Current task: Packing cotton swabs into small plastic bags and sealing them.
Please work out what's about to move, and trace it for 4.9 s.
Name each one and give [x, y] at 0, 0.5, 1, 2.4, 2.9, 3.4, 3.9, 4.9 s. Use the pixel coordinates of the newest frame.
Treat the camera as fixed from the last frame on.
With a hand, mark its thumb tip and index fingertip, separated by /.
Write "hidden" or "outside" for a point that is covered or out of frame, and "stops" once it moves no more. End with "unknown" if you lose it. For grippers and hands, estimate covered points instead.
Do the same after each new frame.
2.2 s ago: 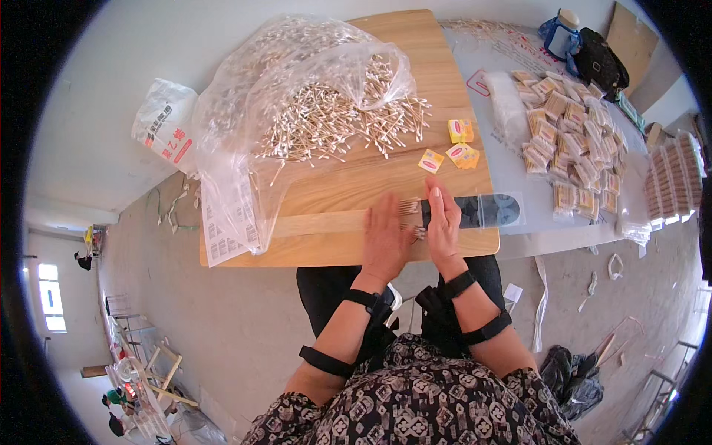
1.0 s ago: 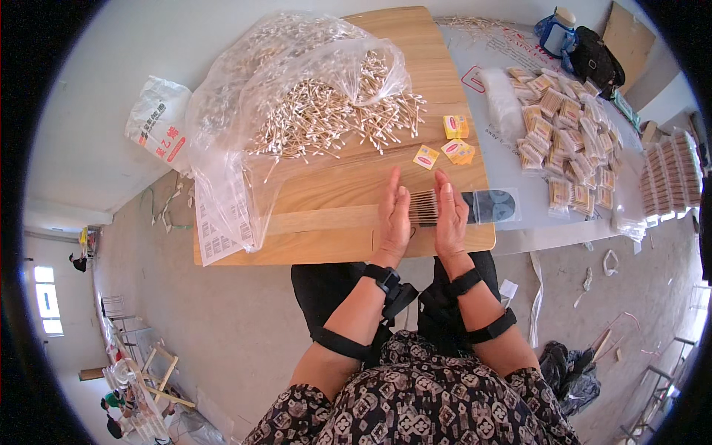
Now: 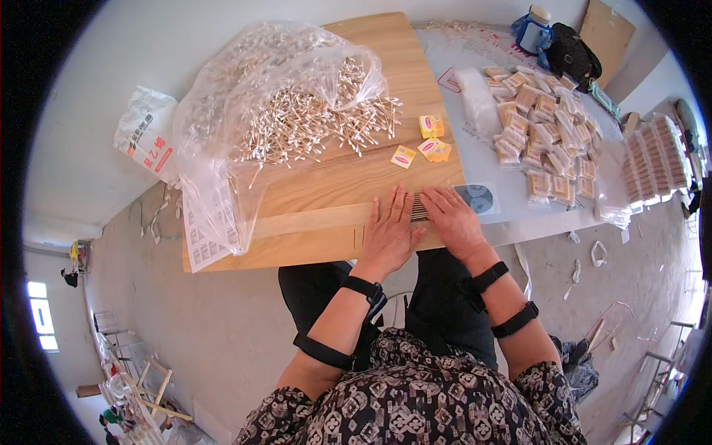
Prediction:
first bunch of cotton swabs: [419, 206] [422, 206] [426, 205] [451, 202] stops
yellow paper label: [404, 157] [404, 157] [404, 157] [404, 157] [404, 157] [405, 163] [402, 145] [393, 171]
right hand: [434, 216]/[425, 196] [427, 235]/[427, 198] [450, 202]/[458, 201] [477, 192]/[469, 200] [474, 194]/[466, 197] stops

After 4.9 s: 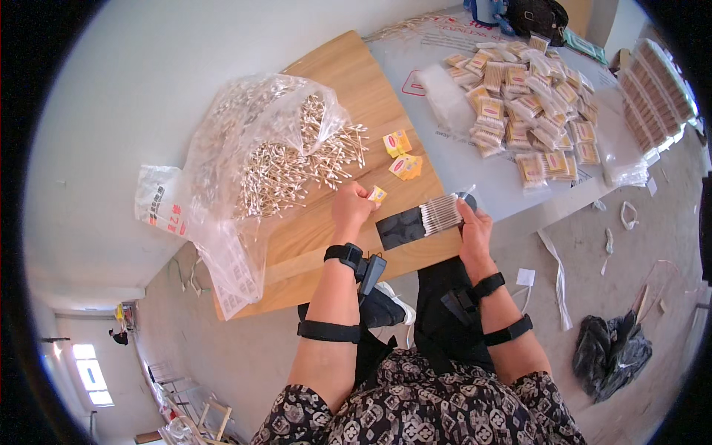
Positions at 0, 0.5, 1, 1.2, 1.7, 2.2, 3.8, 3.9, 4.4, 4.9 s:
yellow paper label: [376, 196] [398, 203] [420, 215] [429, 216] [442, 211] stops
second bunch of cotton swabs: hidden hidden hidden hidden hidden hidden [340, 198] [341, 199] [340, 200] [352, 224]
left hand: [378, 207]/[365, 198] [401, 208]/[397, 203] [414, 207]/[413, 215] [418, 210]/[414, 218] [427, 213]/[425, 221] [436, 241]/[428, 217] [358, 228]/[343, 206] [357, 231]/[343, 209] [342, 218]/[327, 194] [341, 230]/[331, 205]
right hand: [459, 200]/[454, 201] [458, 199]/[452, 202] [457, 199]/[451, 201] [457, 199]/[451, 201] [456, 200]/[450, 201] [458, 200]/[453, 202] [377, 225]/[378, 204] [371, 222]/[372, 196] [353, 209]/[351, 196] [368, 226]/[366, 220]

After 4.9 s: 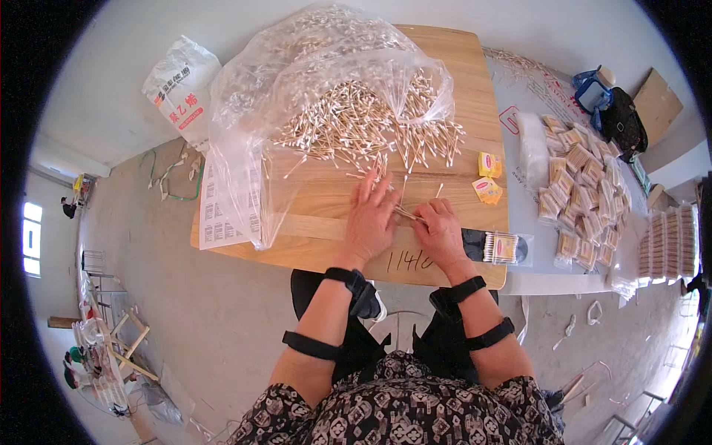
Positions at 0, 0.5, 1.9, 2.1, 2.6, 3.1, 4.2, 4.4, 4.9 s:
second bunch of cotton swabs: [405, 212] [407, 233] [412, 227] [408, 226] [410, 224] [413, 224] [412, 234] stops
left hand: [388, 212]/[394, 183] [406, 253]/[402, 219] [411, 238]/[385, 207] [387, 220]/[372, 196] [408, 237]/[398, 203] [416, 241]/[403, 204] [418, 264]/[400, 220] stops
right hand: [419, 222]/[421, 215] [431, 202]/[438, 199] [437, 214]/[432, 203] [440, 209]/[434, 198] [432, 200]/[421, 192] [443, 205]/[431, 195] [426, 249]/[427, 243] [423, 246]/[425, 240] [426, 240]/[428, 240]

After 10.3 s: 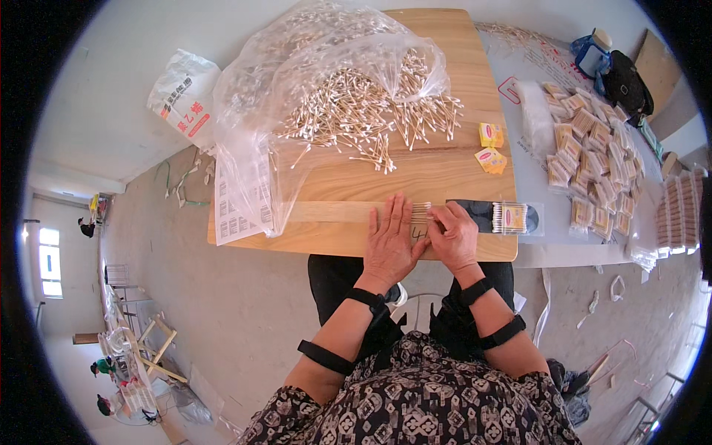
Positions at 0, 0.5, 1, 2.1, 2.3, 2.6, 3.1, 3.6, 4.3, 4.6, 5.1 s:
single cotton swab: hidden hidden hidden hidden [361, 163] [360, 161] [405, 191] [417, 187] [413, 200] [413, 200] [415, 192]

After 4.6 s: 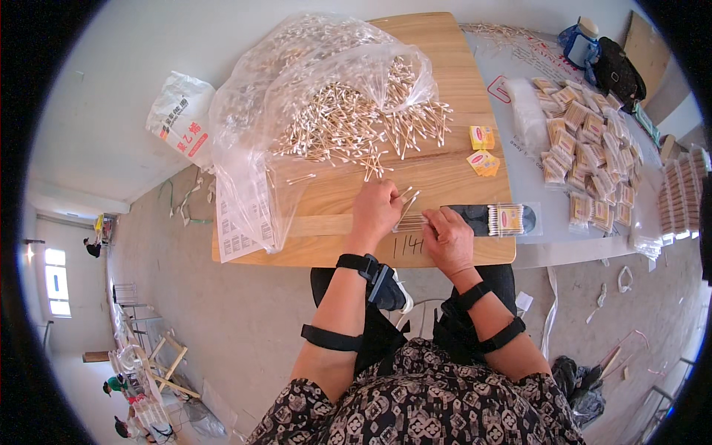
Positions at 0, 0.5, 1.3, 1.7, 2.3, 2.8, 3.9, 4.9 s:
second bunch of cotton swabs: [411, 222] [411, 222] [414, 218] [408, 221] [404, 222] [409, 220] [426, 224] [418, 218]
single cotton swab: hidden hidden hidden hidden [339, 166] [406, 198] hidden hidden
left hand: [400, 199]/[393, 197] [405, 207]/[399, 204] [401, 205]/[399, 203] [367, 181]/[364, 181] [336, 172]/[335, 175] [389, 197]/[384, 195] [433, 241]/[412, 205] [402, 206]/[389, 181]
right hand: [428, 226]/[427, 216] [428, 226]/[427, 216] [429, 227]/[428, 215] [429, 226]/[427, 215] [427, 227]/[423, 213] [429, 227]/[427, 215] [448, 216]/[447, 203] [437, 201]/[437, 183]

